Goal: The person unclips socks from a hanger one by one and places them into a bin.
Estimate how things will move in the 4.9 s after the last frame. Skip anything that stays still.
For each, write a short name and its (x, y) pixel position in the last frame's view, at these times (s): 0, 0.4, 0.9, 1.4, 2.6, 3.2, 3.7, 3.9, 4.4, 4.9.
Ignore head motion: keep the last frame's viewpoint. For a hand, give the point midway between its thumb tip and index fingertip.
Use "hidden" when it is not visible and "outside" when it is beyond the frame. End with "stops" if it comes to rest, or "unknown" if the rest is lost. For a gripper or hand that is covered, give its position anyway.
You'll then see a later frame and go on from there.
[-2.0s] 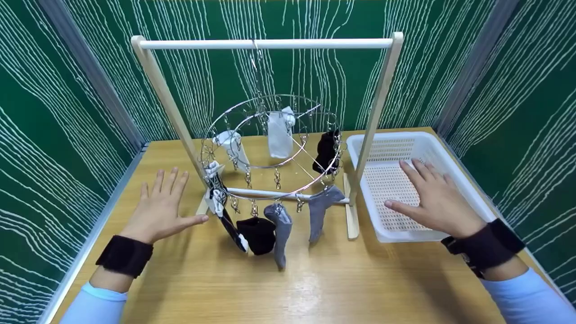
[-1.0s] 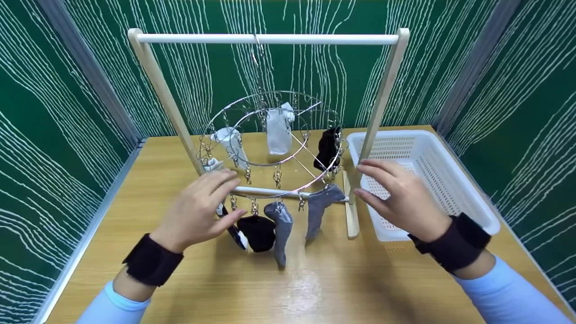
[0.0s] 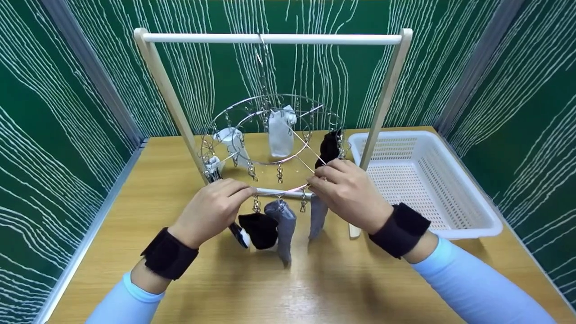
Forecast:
gray sock: (284, 229) (284, 229) (284, 229) (284, 229) (297, 228) (303, 220) (304, 225) stops
left hand: (262, 190) (263, 185) (283, 201) (293, 198) (303, 200) stops
right hand: (321, 180) (321, 175) (322, 171) (322, 172) (322, 173) (328, 178) (326, 205) (319, 216) (313, 226) (314, 230)

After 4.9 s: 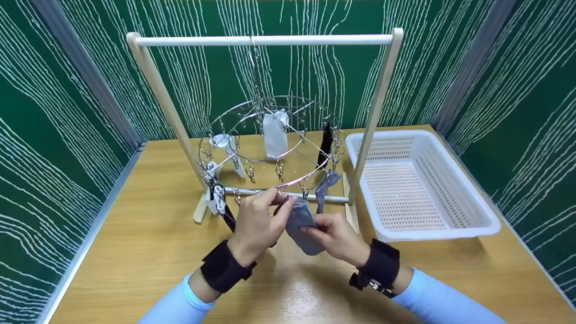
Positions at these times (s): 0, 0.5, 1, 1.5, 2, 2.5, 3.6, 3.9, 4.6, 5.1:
gray sock: (303, 227) (305, 232) (316, 234) (342, 213) (375, 182) (401, 163) (407, 169) (405, 173) (382, 192) (382, 197)
right hand: (312, 231) (315, 235) (326, 232) (355, 214) (388, 177) (422, 160) (422, 159) (416, 172) (399, 190) (393, 196)

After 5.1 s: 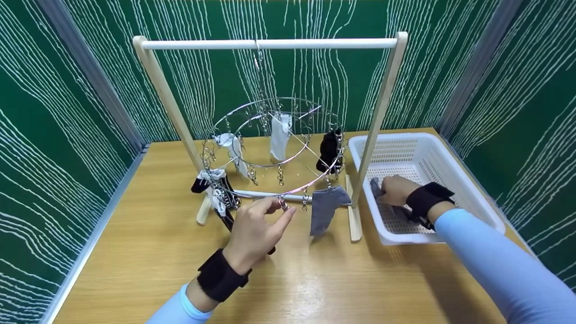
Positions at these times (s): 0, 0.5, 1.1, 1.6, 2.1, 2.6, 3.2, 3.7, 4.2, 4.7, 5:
gray sock: (385, 200) (392, 215) stops
left hand: (300, 209) (297, 208) (290, 207) (284, 207) (277, 208) (269, 193) (270, 183) (256, 178) (247, 175) (264, 188) (285, 199)
right hand: (396, 199) (397, 178) (390, 165) (364, 162) (346, 153) (347, 154) (344, 158) (340, 164) (332, 169) (326, 172) (326, 172)

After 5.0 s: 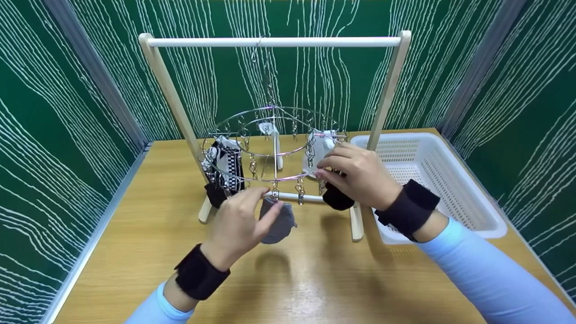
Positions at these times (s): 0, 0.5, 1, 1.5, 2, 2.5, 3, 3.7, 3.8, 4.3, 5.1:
gray sock: (279, 224) (279, 224) (282, 222) (285, 220) (285, 219) (287, 219) (288, 220) (292, 226) (293, 226) (297, 232) (336, 218)
left hand: (288, 196) (294, 194) (297, 198) (298, 195) (300, 196) (301, 196) (302, 196) (298, 198) (297, 198) (296, 197) (295, 194)
right hand: (329, 170) (329, 169) (331, 168) (337, 169) (341, 196) (318, 214) (301, 219) (305, 224) (305, 224) (309, 230) (351, 217)

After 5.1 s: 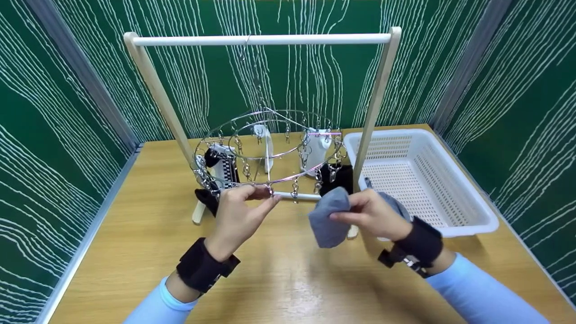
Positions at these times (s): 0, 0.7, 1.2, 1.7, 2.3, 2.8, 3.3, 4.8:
gray sock: (329, 218) (377, 176) (395, 159) (404, 169) (388, 191) (383, 203) (392, 207) hidden
right hand: (345, 216) (390, 170) (406, 151) (415, 158) (399, 180) (391, 196) (395, 180) (336, 164)

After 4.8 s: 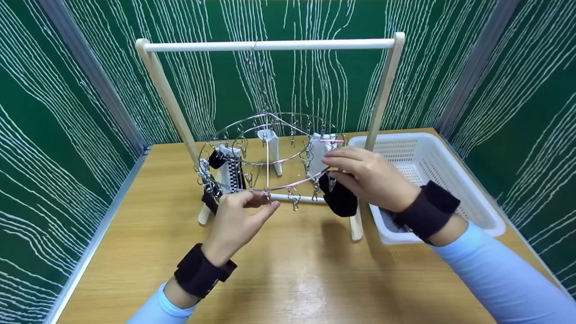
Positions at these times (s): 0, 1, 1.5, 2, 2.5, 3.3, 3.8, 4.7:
left hand: (286, 200) (289, 198) (303, 185) (285, 189) (270, 188) (255, 176) (290, 200) (303, 202)
right hand: (339, 166) (331, 175) (318, 180) (315, 176) (333, 158) (329, 175) (324, 177) (322, 179)

